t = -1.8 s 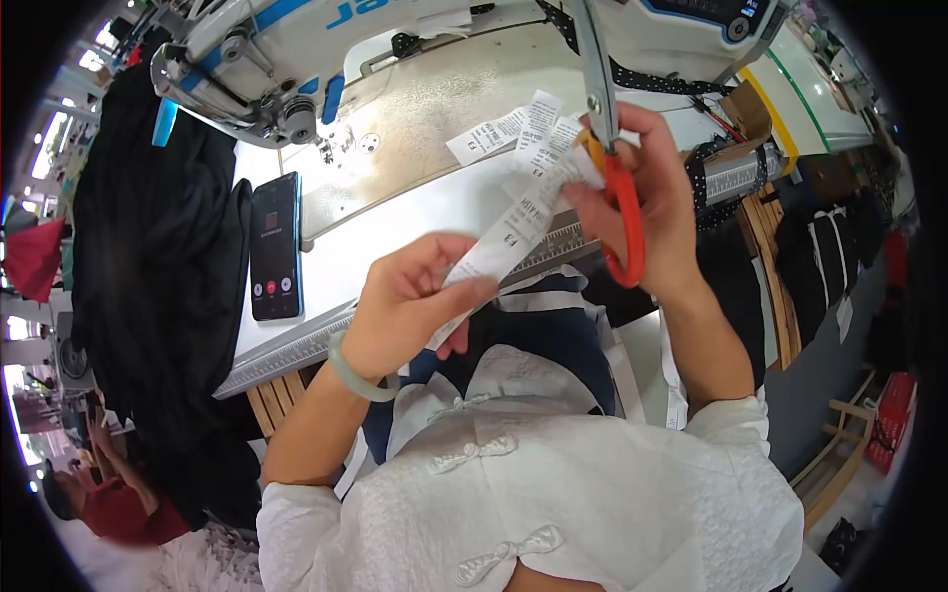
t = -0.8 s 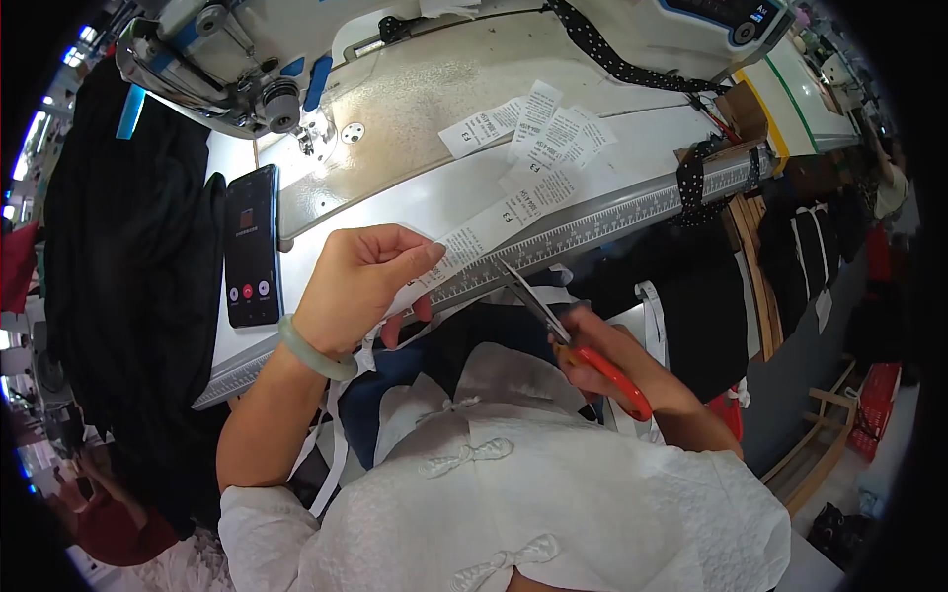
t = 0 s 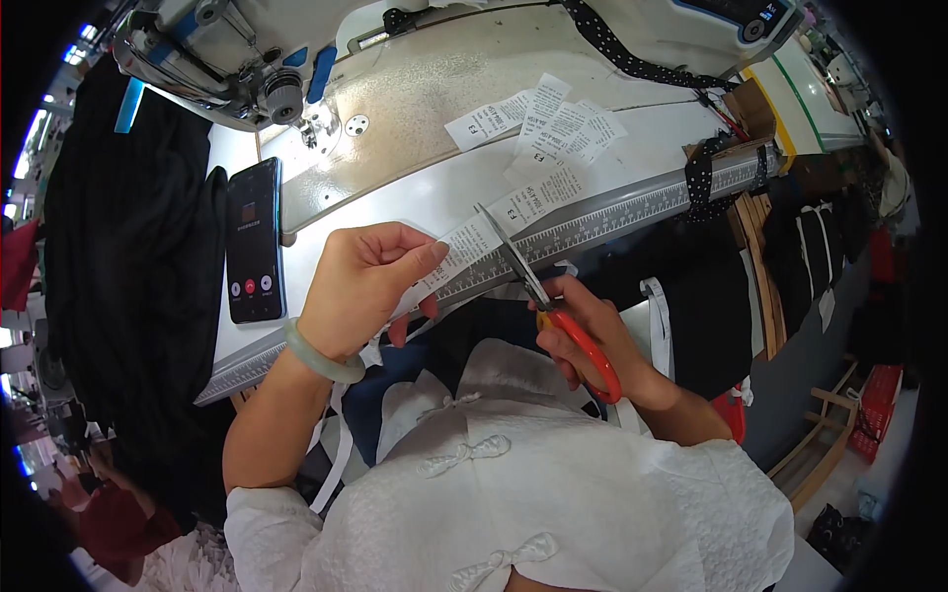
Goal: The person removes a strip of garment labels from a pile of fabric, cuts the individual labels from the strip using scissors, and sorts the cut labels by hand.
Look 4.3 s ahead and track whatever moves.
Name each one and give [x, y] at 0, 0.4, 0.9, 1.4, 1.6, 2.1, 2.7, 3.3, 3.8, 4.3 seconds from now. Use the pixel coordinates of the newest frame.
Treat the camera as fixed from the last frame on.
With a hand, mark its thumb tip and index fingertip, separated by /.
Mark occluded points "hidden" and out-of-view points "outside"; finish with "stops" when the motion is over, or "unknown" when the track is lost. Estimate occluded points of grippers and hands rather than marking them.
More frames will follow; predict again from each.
scissors with red and yellow handles: [550, 311] [558, 298] [567, 214] [487, 50] [459, 41] [472, 40] stops
long white strip of garment labels: [456, 250] [449, 248] [546, 248] [573, 212] [560, 200] [543, 207] [531, 354] [539, 363] [536, 336] [497, 292]
bunch of cut white labels: [548, 124] [548, 124] [548, 124] [548, 124] [548, 124] [548, 124] [511, 122] [483, 121] [524, 115] [474, 200]
left hand: [444, 251]/[444, 261] [436, 247]/[445, 242] [534, 241]/[535, 229] [519, 237]/[522, 228] [499, 219]/[502, 210] [500, 232]/[500, 219] [551, 296]/[552, 283] [553, 281]/[557, 263] [509, 226]/[511, 193] [466, 195]/[493, 193]
right hand: [531, 338]/[537, 309] [543, 318]/[549, 293] [561, 237]/[579, 211] [505, 67]/[505, 27] [481, 49]/[494, 27] [602, 218]/[611, 198] [549, 143]/[548, 124] [514, 146]/[515, 134] [501, 210]/[493, 196] [487, 112]/[473, 90]

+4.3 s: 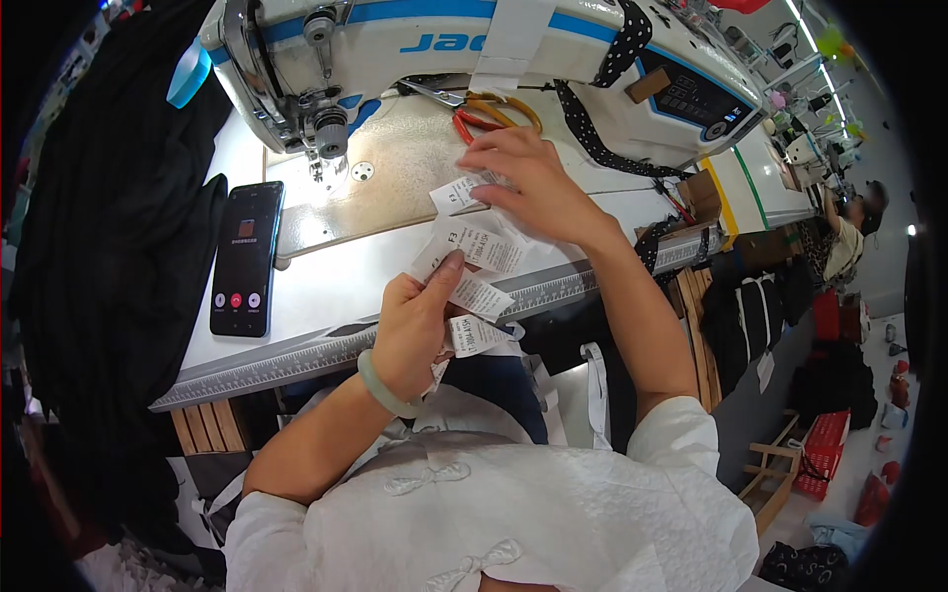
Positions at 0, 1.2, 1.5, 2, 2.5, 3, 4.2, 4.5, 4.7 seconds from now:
long white strip of garment labels: [474, 337] [458, 353] [471, 350] [502, 371] [454, 381] [452, 383] [470, 374] [459, 376] [461, 377]
bunch of cut white labels: [468, 259] [436, 276] [458, 279] [475, 287] [431, 298] [432, 297] [453, 287] [449, 290] [449, 295]
left hand: [460, 254]/[479, 255] [441, 265]/[457, 263] [460, 261]/[483, 264] [501, 287]/[494, 241] [438, 282]/[460, 282] [440, 284]/[461, 284] [474, 254]/[493, 249] [454, 262]/[470, 261] [464, 265]/[478, 260]
right hand: [482, 185]/[474, 164] [546, 222]/[544, 204] [564, 182]/[568, 177] [497, 276]/[511, 260] [575, 206]/[570, 181] [562, 201]/[566, 191] [510, 301]/[503, 283] [564, 200]/[564, 174] [557, 205]/[555, 182]

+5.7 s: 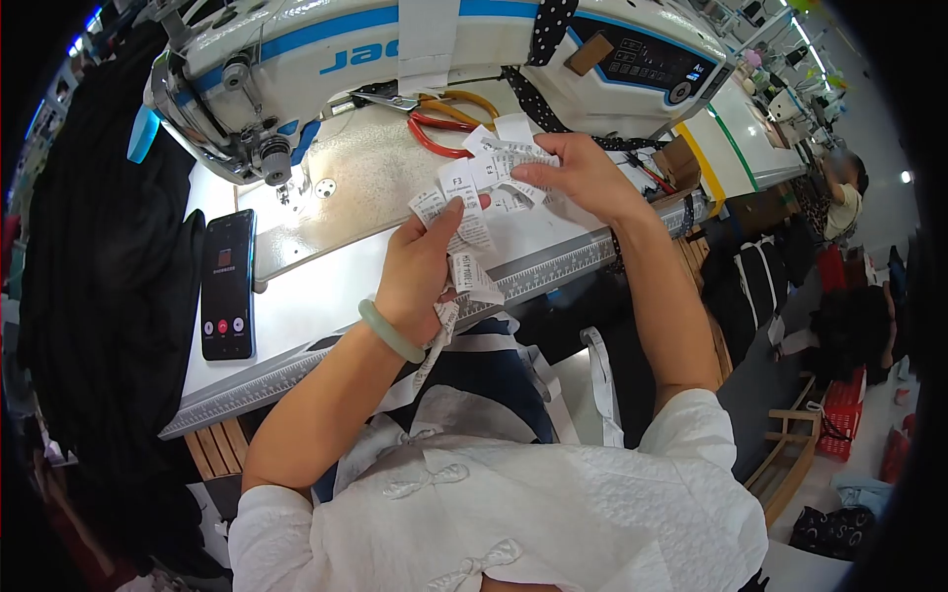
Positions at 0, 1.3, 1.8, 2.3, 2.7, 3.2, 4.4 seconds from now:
scissors with red and yellow handles: [432, 114] [432, 114] [432, 114] [432, 114] [432, 114] [421, 112] [439, 377]
long white strip of garment labels: [443, 326] [427, 305] [396, 299] [392, 287] [343, 332] [317, 337] [348, 332]
bunch of cut white labels: [481, 178] [500, 178] [510, 173] stops
left hand: [458, 196]/[476, 199] [454, 177]/[483, 194] [384, 177]/[409, 169] [375, 328]/[378, 314] [332, 393]/[329, 361] [311, 345]/[338, 354] [330, 344]/[337, 348]
right hand: [514, 174]/[514, 168] [509, 193]/[505, 180] [479, 215]/[471, 192] [438, 235]/[444, 209] [366, 296]/[348, 255] [450, 121]/[427, 90] [426, 415]/[429, 357]

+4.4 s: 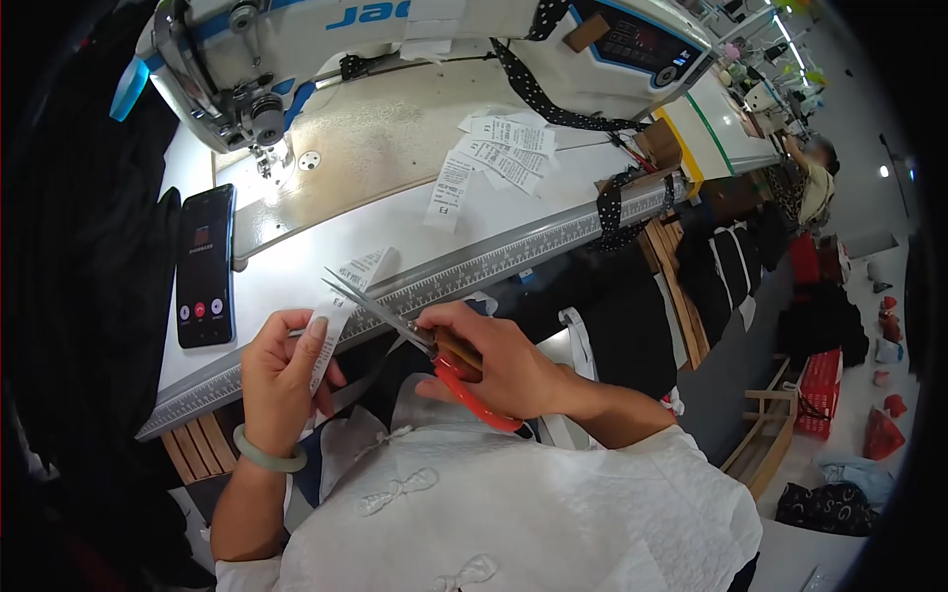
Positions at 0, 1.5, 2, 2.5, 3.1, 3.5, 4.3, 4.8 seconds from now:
scissors with red and yellow handles: [436, 351] [417, 356] [429, 338] [492, 316] [431, 83] [436, 78] [445, 78] [445, 78]
long white strip of garment labels: [336, 308] hidden [309, 341] [415, 254] [352, 317] [338, 310] [319, 316] [352, 225]
bunch of cut white labels: [501, 151] [501, 151] [501, 151] [501, 151] [501, 151] [501, 151] [448, 154] [490, 136]
right hand: [424, 392]/[425, 330] [405, 390]/[403, 350] [415, 353]/[412, 348] [493, 317]/[477, 328] [421, 90]/[460, 46] [460, 83]/[459, 72] [463, 129]/[468, 117] [503, 118]/[489, 92]

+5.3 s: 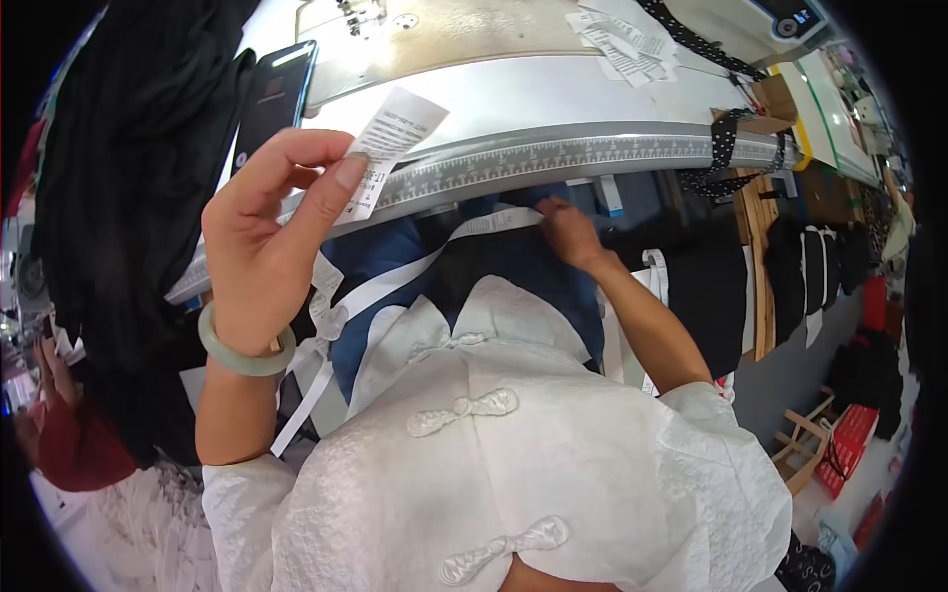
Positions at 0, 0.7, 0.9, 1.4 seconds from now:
long white strip of garment labels: [348, 300] [681, 254] [684, 363] [599, 368]
left hand: [351, 171]/[348, 148] [639, 226]/[669, 181] [507, 291]/[525, 252] [440, 341]/[447, 316]
right hand: [537, 230]/[532, 209] [802, 225]/[795, 215] [804, 411]/[811, 418] [642, 338]/[655, 296]

